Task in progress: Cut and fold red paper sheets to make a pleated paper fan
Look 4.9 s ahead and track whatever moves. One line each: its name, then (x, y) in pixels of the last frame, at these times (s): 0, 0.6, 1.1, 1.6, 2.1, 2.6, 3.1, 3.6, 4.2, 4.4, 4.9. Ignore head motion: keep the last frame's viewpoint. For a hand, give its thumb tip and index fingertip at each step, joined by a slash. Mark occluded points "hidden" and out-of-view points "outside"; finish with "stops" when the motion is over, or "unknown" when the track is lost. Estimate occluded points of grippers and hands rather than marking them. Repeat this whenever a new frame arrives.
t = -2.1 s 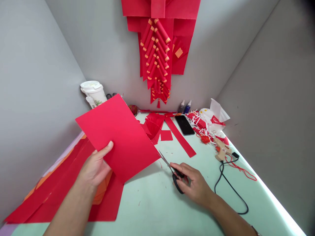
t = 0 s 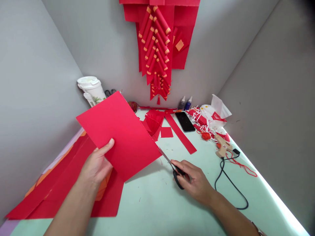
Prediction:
red paper sheet: (120, 134) (120, 134) (119, 134) (120, 134) (122, 135) (122, 136) (125, 137) stops
left hand: (116, 140)/(116, 132) (116, 139)/(115, 132) (116, 140)/(115, 131) (116, 140)/(115, 132) (117, 140)/(117, 133) (117, 140)/(117, 133) (121, 141)/(121, 134) stops

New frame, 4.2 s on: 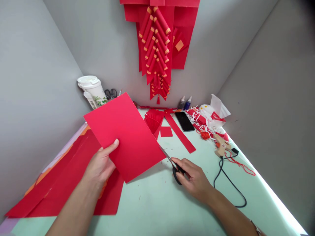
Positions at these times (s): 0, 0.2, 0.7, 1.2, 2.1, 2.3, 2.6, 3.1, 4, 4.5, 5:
red paper sheet: (125, 136) (126, 136) (127, 137) (126, 137) (129, 138) (129, 138) (131, 138) stops
left hand: (122, 140)/(122, 134) (122, 141)/(122, 134) (123, 141)/(122, 134) (122, 141)/(122, 134) (124, 143)/(124, 135) (124, 142)/(124, 135) (126, 142)/(125, 136) (127, 143)/(127, 137) stops

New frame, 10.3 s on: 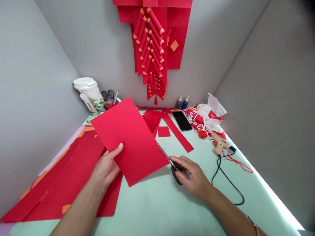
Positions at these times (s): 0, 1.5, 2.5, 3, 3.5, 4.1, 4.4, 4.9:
red paper sheet: (129, 140) (130, 142) (132, 143) (132, 143) (134, 144) (134, 143) (126, 134) (155, 190)
black-handled scissors: (173, 164) (173, 165) (173, 165) (173, 165) (174, 165) (174, 165) (180, 156) (183, 151)
left hand: (125, 144)/(125, 137) (127, 145)/(126, 138) (128, 146)/(128, 139) (128, 145)/(128, 139) (130, 146)/(130, 140) (129, 145)/(129, 140) (125, 145)/(126, 139) (140, 164)/(143, 164)
right hand: (178, 172)/(169, 159) (177, 171)/(169, 159) (177, 171)/(168, 159) (177, 171)/(169, 159) (177, 172)/(169, 159) (177, 171)/(170, 158) (182, 160)/(176, 151) (189, 155)/(178, 149)

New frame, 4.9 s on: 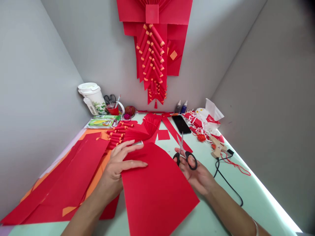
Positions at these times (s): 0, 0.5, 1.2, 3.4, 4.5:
red paper sheet: (157, 190) (153, 173) (143, 159) (120, 142) (121, 141)
black-handled scissors: (183, 153) (178, 157) (179, 163) (171, 173) (172, 172)
left hand: (142, 165)/(144, 165) (132, 156)/(132, 149) (135, 156)/(136, 148) (114, 147)/(114, 139) (118, 147)/(115, 138)
right hand: (188, 157)/(178, 151) (178, 163)/(173, 154) (178, 172)/(171, 156) (170, 185)/(163, 168) (173, 182)/(164, 166)

